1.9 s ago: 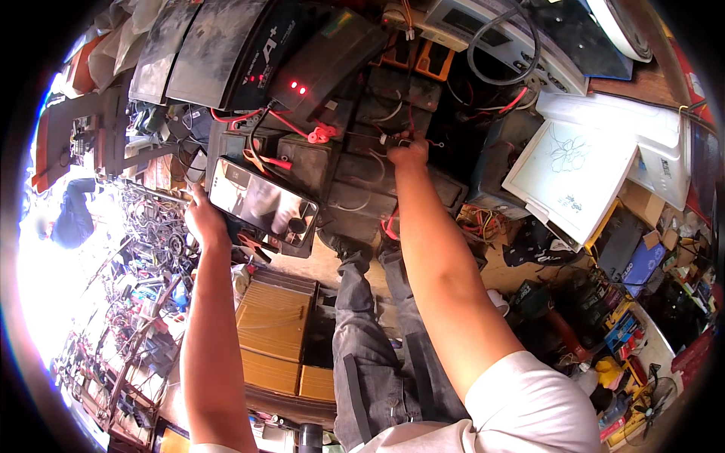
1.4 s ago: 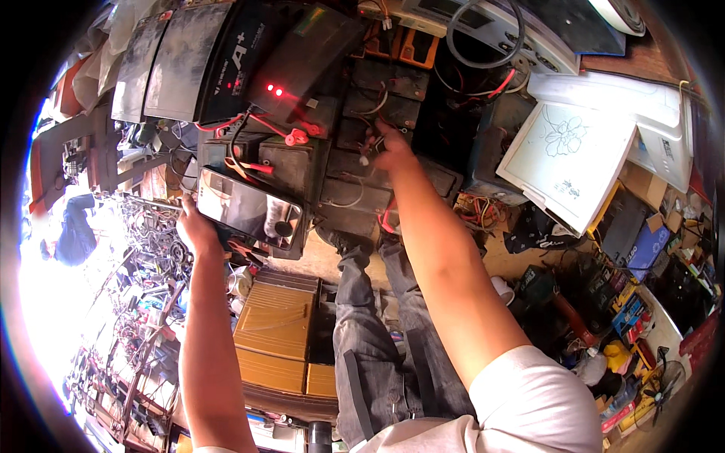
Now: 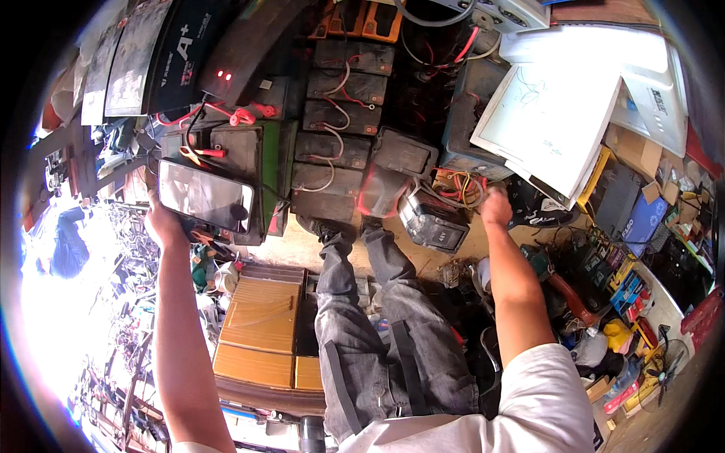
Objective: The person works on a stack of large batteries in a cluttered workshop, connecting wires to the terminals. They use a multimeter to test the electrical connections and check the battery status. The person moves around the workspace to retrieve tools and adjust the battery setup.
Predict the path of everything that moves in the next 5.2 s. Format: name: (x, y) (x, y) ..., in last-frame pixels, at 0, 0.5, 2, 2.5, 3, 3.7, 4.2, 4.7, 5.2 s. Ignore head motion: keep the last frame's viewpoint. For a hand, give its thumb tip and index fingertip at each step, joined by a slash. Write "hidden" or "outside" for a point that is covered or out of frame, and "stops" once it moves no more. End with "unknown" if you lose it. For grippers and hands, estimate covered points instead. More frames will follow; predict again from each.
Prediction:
small black and metal tool with white tip: hidden (404, 194) (439, 225) hidden hidden hidden (402, 213) (339, 177) (457, 231)
short red jumper wire: (481, 188) (410, 152) (431, 191) hidden hidden hidden (382, 174) (356, 163) (447, 195)
right hand: (488, 196)/(491, 195) (424, 151)/(420, 153) (437, 192)/(437, 193) (475, 194)/(476, 183) (483, 189)/(478, 185) (496, 179)/(497, 177) (416, 179)/(413, 183) (360, 161)/(350, 159) (453, 195)/(455, 196)

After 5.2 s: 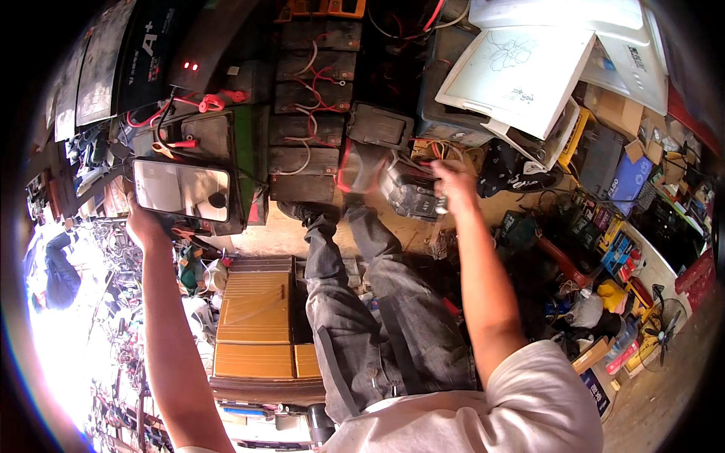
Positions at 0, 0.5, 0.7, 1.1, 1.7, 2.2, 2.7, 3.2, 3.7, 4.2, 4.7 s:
small black and metal tool with white tip: (442, 200) hidden hidden hidden (480, 187) (388, 193) (365, 185) (337, 177) (303, 167) (267, 166) (129, 373)
short red jumper wire: (428, 165) hidden hidden hidden hidden hidden (347, 150) (331, 189) (270, 159) (212, 135) hidden
left hand: (131, 190)/(150, 192) (128, 189)/(139, 184) (126, 194)/(141, 186) (126, 192)/(145, 192) (131, 189)/(148, 188) (131, 187)/(151, 190) (134, 186)/(153, 193) (141, 193)/(159, 193) (230, 349)/(251, 345) (260, 383)/(277, 375) (169, 372)/(179, 367)
right hand: (434, 165)/(437, 166) (444, 170)/(447, 165) (445, 156)/(450, 155) (449, 146)/(451, 151) (479, 169)/(481, 170) (390, 183)/(395, 177) (313, 160)/(316, 162) (347, 202)/(359, 193) (260, 140)/(262, 132) (210, 152)/(213, 139) (109, 352)/(111, 341)

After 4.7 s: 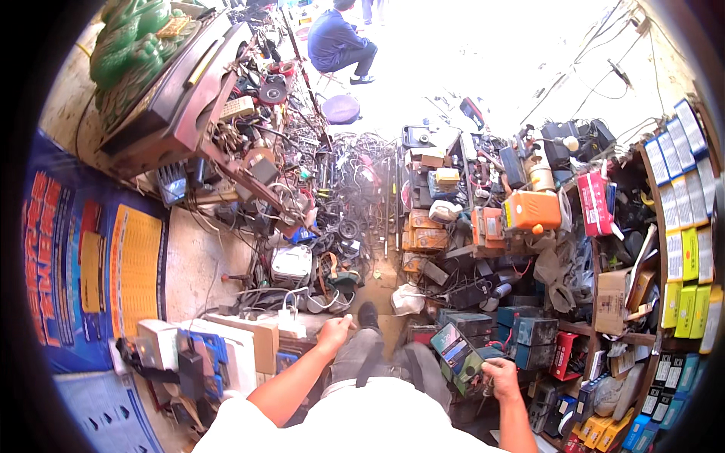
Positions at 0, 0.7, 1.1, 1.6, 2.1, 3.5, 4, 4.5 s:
small black and metal tool with white tip: (485, 385) hidden hidden hidden hidden (442, 56) (429, 70) (416, 71)
left hand: (353, 316)/(357, 329) (425, 182)/(416, 185) (416, 105)/(407, 112) (387, 50)/(379, 57) (360, 46)/(359, 49) (450, 53)/(450, 54) (453, 65)/(445, 67) (438, 63)/(427, 76)
right hand: (485, 365)/(484, 364) (475, 206)/(477, 204) (453, 129)/(455, 130) (417, 61)/(418, 59) (437, 76)/(443, 77) (449, 57)/(447, 57) (432, 73)/(438, 76) (415, 75)/(426, 82)

